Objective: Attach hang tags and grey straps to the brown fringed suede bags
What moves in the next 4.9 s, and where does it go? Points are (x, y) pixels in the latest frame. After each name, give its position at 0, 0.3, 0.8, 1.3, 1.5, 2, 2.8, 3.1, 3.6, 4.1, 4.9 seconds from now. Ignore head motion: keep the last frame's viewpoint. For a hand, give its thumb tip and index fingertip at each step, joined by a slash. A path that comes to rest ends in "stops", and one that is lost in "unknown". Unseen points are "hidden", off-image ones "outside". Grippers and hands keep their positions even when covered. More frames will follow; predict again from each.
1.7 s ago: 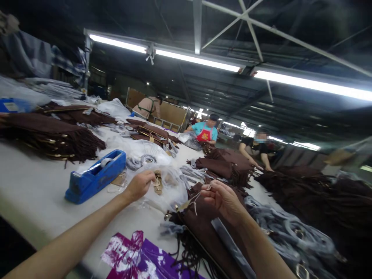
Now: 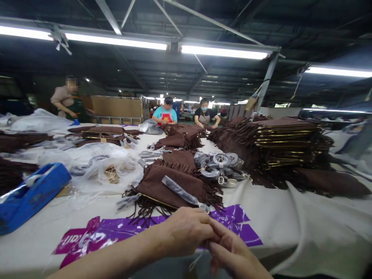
brown cardboard hang tag with string: (194, 254) (213, 273) (244, 259) (243, 263) (241, 258) (236, 249) (231, 242) (232, 241) (231, 242) (217, 228) (211, 227)
left hand: (208, 244)/(207, 242) (202, 224)/(202, 228) (202, 208)/(207, 210) (196, 205)/(202, 205) (194, 204)/(202, 205) (195, 204)/(203, 204) (197, 197)/(207, 198) (196, 200)/(201, 204) (200, 204)/(201, 205) (198, 188)/(197, 189) (202, 191)/(203, 191)
right hand: (207, 242)/(197, 225) (215, 238)/(214, 249) (217, 217)/(216, 219) (213, 208)/(213, 214) (210, 204)/(209, 208) (209, 202)/(207, 205) (206, 206)/(205, 208) (205, 206)/(206, 208) (206, 206)/(204, 206) (205, 196)/(202, 197) (202, 193)/(202, 200)

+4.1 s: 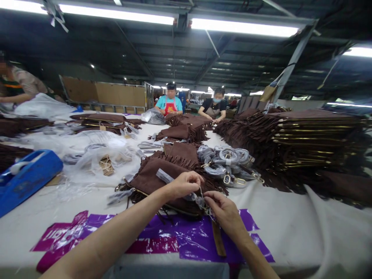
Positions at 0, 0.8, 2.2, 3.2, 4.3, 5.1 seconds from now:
brown cardboard hang tag with string: (219, 239) (211, 236) (213, 236) hidden hidden (240, 202)
left hand: (198, 188)/(197, 189) (203, 192)/(204, 191) (203, 198)/(202, 196) (204, 202)/(202, 202) (201, 200)/(203, 189) (209, 207)/(234, 188)
right hand: (206, 198)/(203, 198) (203, 195)/(203, 202) (206, 195)/(205, 201) (209, 200)/(205, 198) (220, 203)/(215, 199) (221, 205)/(222, 205)

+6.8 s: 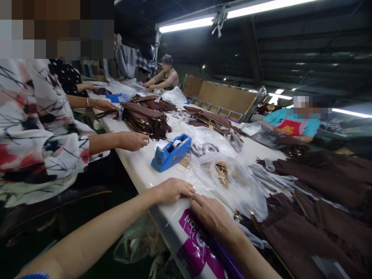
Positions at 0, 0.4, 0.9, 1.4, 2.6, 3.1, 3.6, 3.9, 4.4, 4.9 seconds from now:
brown fringed suede bag: (308, 252) (308, 252) (308, 252) (308, 252) (308, 252) (308, 252) (316, 276) outside outside (312, 261)
left hand: (183, 194)/(198, 200) (182, 192)/(199, 200) (185, 193)/(198, 202) (184, 191)/(199, 196) (202, 188)/(208, 189) outside outside (334, 275)/(326, 273) outside outside
right hand: (194, 208)/(194, 211) (191, 205)/(192, 208) (196, 203)/(193, 210) (191, 256)/(182, 228) outside unknown

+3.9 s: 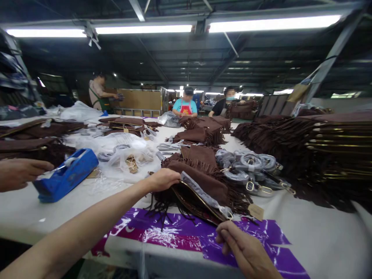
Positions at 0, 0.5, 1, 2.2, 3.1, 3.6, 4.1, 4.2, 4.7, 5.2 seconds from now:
brown fringed suede bag: (198, 188) (197, 190) (191, 183) (191, 183) (193, 184) (191, 184) (190, 185) (189, 183) (182, 188) (189, 193)
left hand: (177, 183)/(177, 185) (185, 191)/(186, 192) (209, 203)/(217, 204) (214, 203)/(222, 197) (212, 204)/(224, 196) (210, 198)/(222, 194) (208, 200)/(219, 196) (210, 201)/(217, 203) (238, 189)/(239, 196) (227, 155)/(225, 157)
right hand: (221, 230)/(215, 239) (210, 200)/(210, 213) (223, 197)/(223, 207) (226, 195)/(228, 205) (230, 206)/(236, 215) (225, 205)/(226, 213) (224, 203)/(222, 209) (222, 206)/(218, 205) (227, 204)/(224, 211) (226, 204)/(224, 210)

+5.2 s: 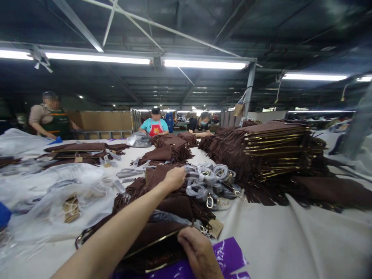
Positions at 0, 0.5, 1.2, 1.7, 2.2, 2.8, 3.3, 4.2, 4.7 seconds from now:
brown fringed suede bag: (152, 229) (140, 231) (143, 233) (140, 231) (140, 232) (141, 232) (140, 232) (136, 234) (135, 238)
coiled grey strap with clasps: (192, 175) (176, 214) (173, 210) (170, 212) (170, 212) (170, 210) (172, 210) (169, 212) (170, 215)
left hand: (186, 174)/(185, 177) (178, 216)/(179, 214) (177, 209)/(176, 215) (175, 219)/(176, 226) (175, 216)/(176, 221) (172, 239)/(180, 237) (180, 230)/(186, 230) (176, 243)/(183, 251) (188, 251)/(190, 257)
right hand: (182, 237)/(180, 247) (181, 236)/(180, 243) (182, 234)/(183, 246) (182, 238)/(185, 251) (182, 240)/(188, 256) (182, 237)/(187, 253) (180, 239)/(183, 255) (190, 224)/(186, 238) (187, 229)/(187, 246)

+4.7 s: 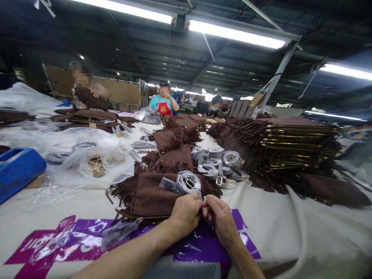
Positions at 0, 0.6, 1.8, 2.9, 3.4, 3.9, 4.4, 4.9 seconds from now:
coiled grey strap with clasps: (188, 184) (189, 183) (189, 183) (190, 183) (190, 184) (190, 184) (190, 184) (185, 191)
left hand: (201, 212)/(203, 216) (194, 208)/(200, 212) (192, 216)/(196, 175) (194, 203)/(195, 209) (195, 204)/(195, 209) (194, 203)/(195, 207) (188, 202)/(196, 200) (165, 210)/(165, 211)
right hand: (207, 196)/(204, 208) (215, 224)/(209, 216) (196, 207)/(193, 213) (202, 205)/(200, 205) (201, 205)/(198, 205) (201, 204)/(196, 207) (205, 186)/(203, 185) (199, 190)/(197, 192)

